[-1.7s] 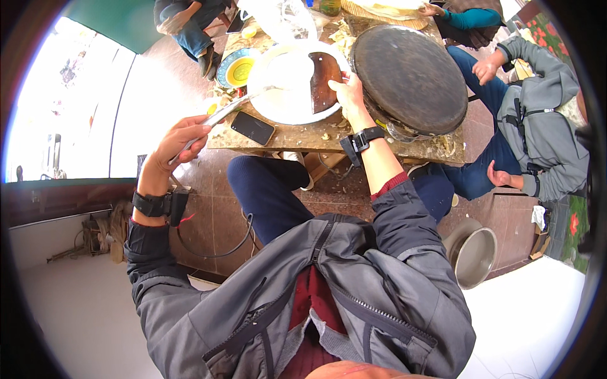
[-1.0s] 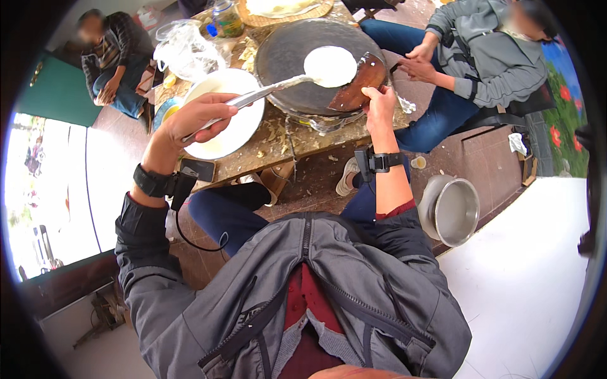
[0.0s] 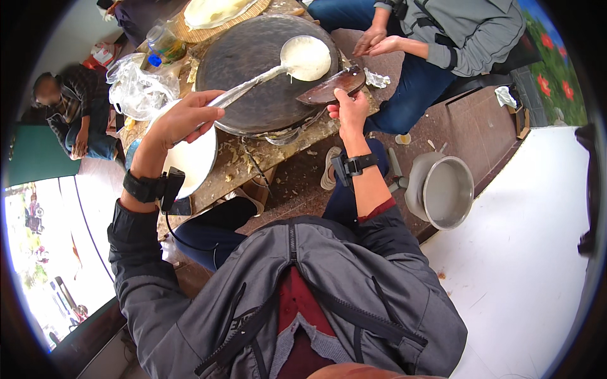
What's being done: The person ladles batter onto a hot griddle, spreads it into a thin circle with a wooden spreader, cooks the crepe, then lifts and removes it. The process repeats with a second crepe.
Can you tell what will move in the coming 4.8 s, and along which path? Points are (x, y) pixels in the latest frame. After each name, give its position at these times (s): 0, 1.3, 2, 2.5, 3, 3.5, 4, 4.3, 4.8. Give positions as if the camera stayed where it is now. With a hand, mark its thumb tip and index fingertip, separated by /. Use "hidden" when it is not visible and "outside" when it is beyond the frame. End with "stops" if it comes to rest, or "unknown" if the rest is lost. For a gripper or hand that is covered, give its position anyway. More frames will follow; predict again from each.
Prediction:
long-handled metal ladle: (268, 75) (263, 54) (253, 47) (244, 44) (231, 46) (220, 46) (211, 50) (208, 52) (199, 54)
flat dark wooden spreader: (334, 88) (332, 77) (328, 64) (328, 56) (307, 41) (318, 43) (309, 36) (316, 47) (301, 26)
left hand: (224, 111)/(232, 101) (229, 91)/(237, 77) (224, 83)/(228, 83) (217, 81)/(225, 73) (206, 82)/(212, 74) (198, 84)/(199, 88) (190, 88)/(192, 91) (187, 91)/(190, 93) (176, 95)/(185, 89)
right hand: (337, 90)/(341, 93) (332, 71)/(333, 74) (331, 61)/(333, 65) (331, 52)/(332, 54) (317, 40)/(321, 44) (320, 36)/(325, 41) (310, 30)/(316, 34) (315, 40)/(319, 44) (304, 19)/(309, 26)

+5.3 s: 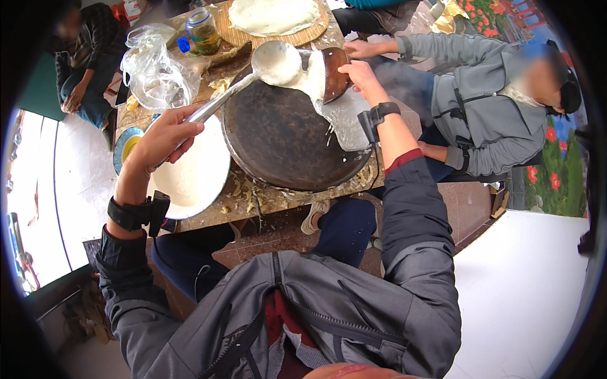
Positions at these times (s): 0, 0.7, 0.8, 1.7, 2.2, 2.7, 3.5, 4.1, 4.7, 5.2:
long-handled metal ladle: (241, 84) (222, 109) (220, 112) (211, 133) (207, 144) (206, 160) (201, 191) (178, 204) (159, 189) (169, 189)
flat dark wooden spreader: (335, 75) (328, 66) (317, 70) (297, 68) (297, 53) (279, 54) (254, 69) (252, 98) (264, 115) (261, 112)
left hand: (201, 125)/(209, 120) (181, 146)/(185, 152) (179, 150)/(183, 157) (176, 176)/(178, 183) (174, 188)/(176, 195) (176, 203)/(181, 207) (164, 245)/(178, 231) (144, 263)/(157, 246) (146, 225)/(155, 219) (149, 212)/(167, 216)
right hand: (345, 69)/(347, 73) (330, 57)/(334, 58) (323, 59)/(328, 59) (304, 58)/(304, 54) (293, 49)/(300, 44) (290, 55)/(288, 51) (273, 70)/(267, 65) (273, 95)/(262, 89) (286, 103)/(273, 97) (289, 103)/(275, 100)

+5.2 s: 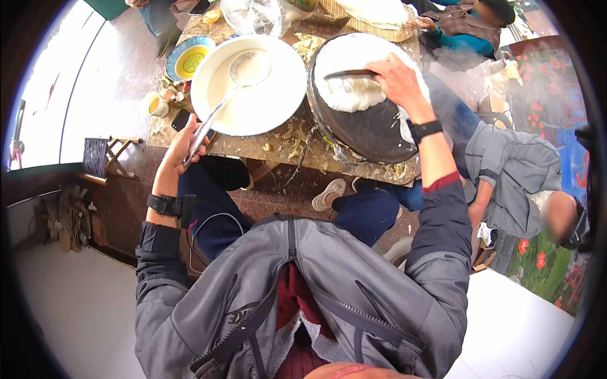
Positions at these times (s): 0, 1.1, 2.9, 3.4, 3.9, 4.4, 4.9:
flat dark wooden spreader: (350, 75) (364, 120) (411, 124) (401, 128) (430, 116) (427, 152) (420, 132)
left hand: (192, 116)/(206, 130) (176, 154)/(163, 149) (178, 152)/(172, 147) stops
right hand: (376, 79)/(366, 71) (391, 104)/(378, 104) (412, 119)/(405, 121) (418, 126)/(413, 128) (447, 115)/(439, 111) (430, 151)/(436, 161) (427, 124)/(431, 129)

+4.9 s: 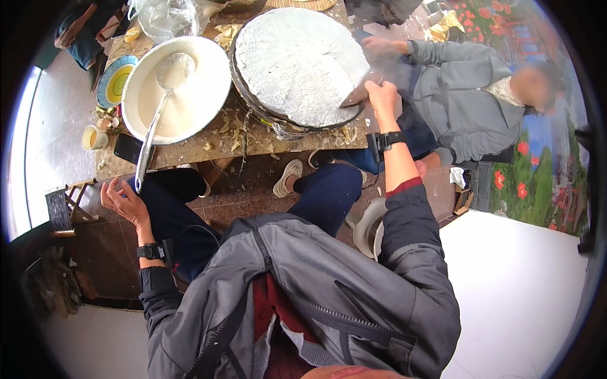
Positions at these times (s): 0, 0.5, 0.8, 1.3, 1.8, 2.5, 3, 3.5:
flat dark wooden spreader: (361, 89) (332, 32) (332, 43) (322, 64) (207, 70) (297, 79) (317, 62) (355, 97)
right hand: (366, 80)/(372, 84) (340, 43)/(341, 34) (342, 49)/(348, 41) (323, 63)/(327, 64) (208, 62)/(216, 58) (318, 93)/(312, 83) (332, 75)/(325, 67) (357, 111)/(362, 104)

